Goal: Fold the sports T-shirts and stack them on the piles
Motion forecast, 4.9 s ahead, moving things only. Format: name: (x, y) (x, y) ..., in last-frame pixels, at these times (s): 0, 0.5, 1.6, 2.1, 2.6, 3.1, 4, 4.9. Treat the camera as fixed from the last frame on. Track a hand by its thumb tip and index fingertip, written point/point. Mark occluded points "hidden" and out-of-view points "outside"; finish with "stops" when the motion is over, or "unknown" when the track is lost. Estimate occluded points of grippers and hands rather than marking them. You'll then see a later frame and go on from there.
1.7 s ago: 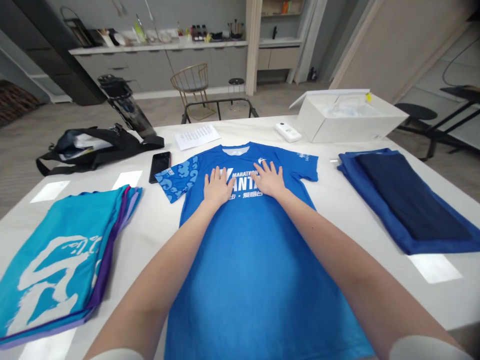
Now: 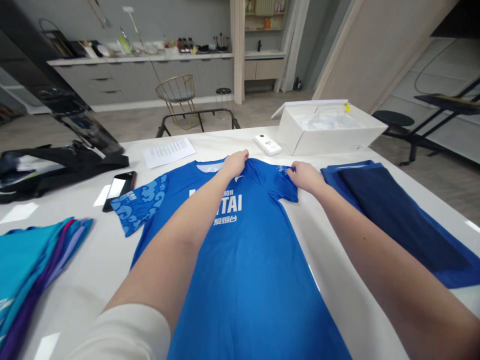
blue Yantai Marathon T-shirt: (229, 245) (198, 261) (201, 254) (203, 252) (203, 272) (200, 267) (188, 281) (195, 269)
right hand: (288, 170)/(289, 172) (186, 169)/(196, 176) (223, 152)/(226, 151) (223, 164)/(224, 155) (218, 217)/(214, 211) (250, 314)/(249, 295) outside outside

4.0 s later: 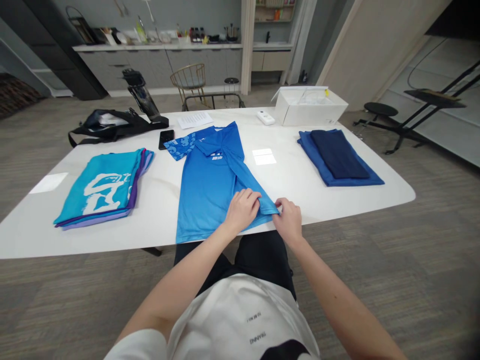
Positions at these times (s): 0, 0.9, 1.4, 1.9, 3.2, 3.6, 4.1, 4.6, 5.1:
left hand: (257, 201)/(260, 198) (229, 227)/(233, 224) (228, 231)/(233, 228) (225, 240)/(230, 236) (213, 152)/(215, 151) (212, 136)/(208, 136) (212, 130)/(208, 131) (205, 135)/(202, 133) (199, 135)/(200, 135)
right hand: (277, 211)/(273, 206) (266, 229)/(257, 226) (265, 231)/(259, 228) (259, 237)/(257, 231) (242, 155)/(241, 156) (236, 125)/(239, 122) (239, 126)/(240, 123) (237, 123)/(238, 125) (226, 121)/(227, 122)

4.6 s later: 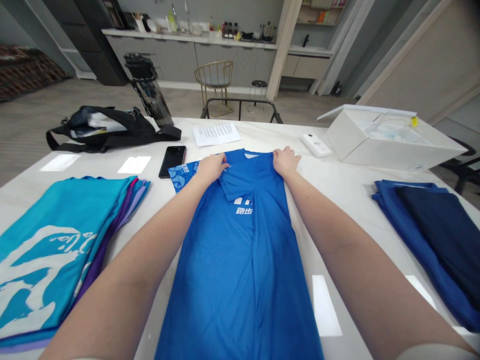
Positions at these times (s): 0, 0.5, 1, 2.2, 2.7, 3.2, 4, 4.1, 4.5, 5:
left hand: (228, 164)/(225, 160) (221, 164)/(222, 162) (205, 160)/(197, 158) (248, 161)/(247, 164) (246, 159)/(251, 158) (243, 152)/(244, 151) (243, 162)/(247, 158) (244, 163)/(249, 159) (262, 170)/(260, 175) (203, 152)/(205, 144)
right hand: (276, 152)/(275, 152) (263, 149)/(263, 148) (229, 153)/(226, 151) (270, 162)/(270, 162) (250, 198)/(264, 204) (265, 198)/(272, 201) (265, 194)/(271, 198) (264, 192)/(273, 198) (259, 187)/(257, 187) (263, 174)/(260, 175)

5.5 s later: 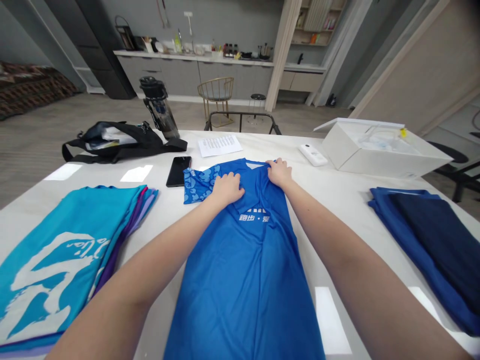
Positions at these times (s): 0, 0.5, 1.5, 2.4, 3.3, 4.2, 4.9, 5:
blue Yantai Marathon T-shirt: (245, 245) (243, 243) (242, 261) (240, 242) (239, 239) (244, 243) stops
left hand: (243, 188)/(238, 182) (216, 168)/(218, 167) (265, 253)/(259, 262) (229, 169)/(225, 171) (208, 169)/(203, 167) (259, 165)/(257, 170) (243, 170)/(246, 167) (243, 169)/(244, 167)
right hand: (269, 167)/(266, 162) (268, 164)/(268, 163) (250, 187)/(252, 189) (273, 170)/(277, 166) (225, 165)/(223, 161) (265, 166)/(264, 166) (257, 204)/(265, 205) (258, 205)/(265, 206)

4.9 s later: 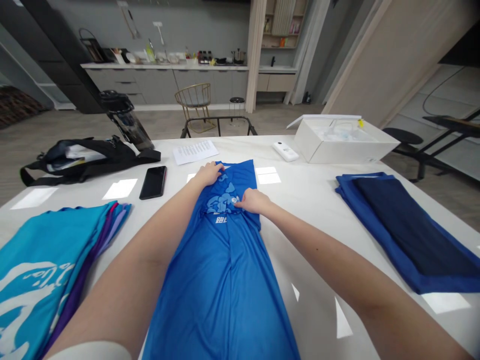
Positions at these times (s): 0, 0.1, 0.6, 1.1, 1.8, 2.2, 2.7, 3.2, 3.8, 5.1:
blue Yantai Marathon T-shirt: (223, 244) (224, 245) (225, 246) (230, 244) (232, 241) (233, 247) (233, 267) (231, 277) (233, 282) (234, 286)
left hand: (220, 174)/(223, 170) (220, 173)/(222, 171) (216, 156)/(219, 157) (230, 172)/(232, 170) (220, 164)/(221, 165) (224, 176)/(224, 174) (204, 267)/(207, 261) (182, 290)/(184, 283) (186, 317)/(190, 309) outside
right hand: (234, 206)/(243, 205) (235, 206)/(242, 206) (243, 181)/(247, 177) (253, 182)/(256, 180) (250, 177)/(253, 178) (249, 181)/(252, 179) (220, 242)/(217, 241) (201, 260)/(200, 257) (222, 259)/(218, 256) (229, 313)/(221, 306)

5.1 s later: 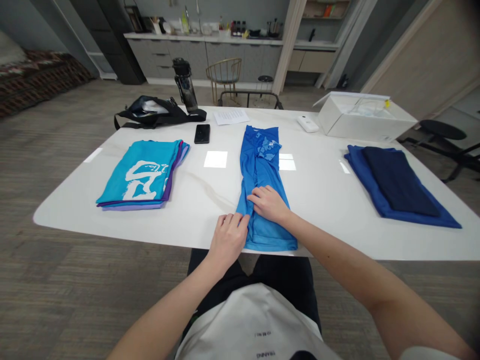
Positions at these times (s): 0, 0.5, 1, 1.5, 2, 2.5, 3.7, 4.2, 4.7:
left hand: (242, 225)/(247, 219) (250, 240)/(251, 236) (242, 249)/(251, 244) (250, 235)/(257, 230) (250, 139)/(253, 138) (251, 130)/(251, 128) (251, 128)/(252, 125) (258, 163)/(254, 164) (256, 163)/(256, 169)
right hand: (255, 201)/(250, 200) (264, 218)/(255, 216) (272, 234)/(263, 230) (284, 220)/(277, 219) (279, 147)/(279, 148) (275, 144)/(277, 146) (273, 136)/(275, 135) (261, 165)/(262, 167) (261, 170)/(260, 175)

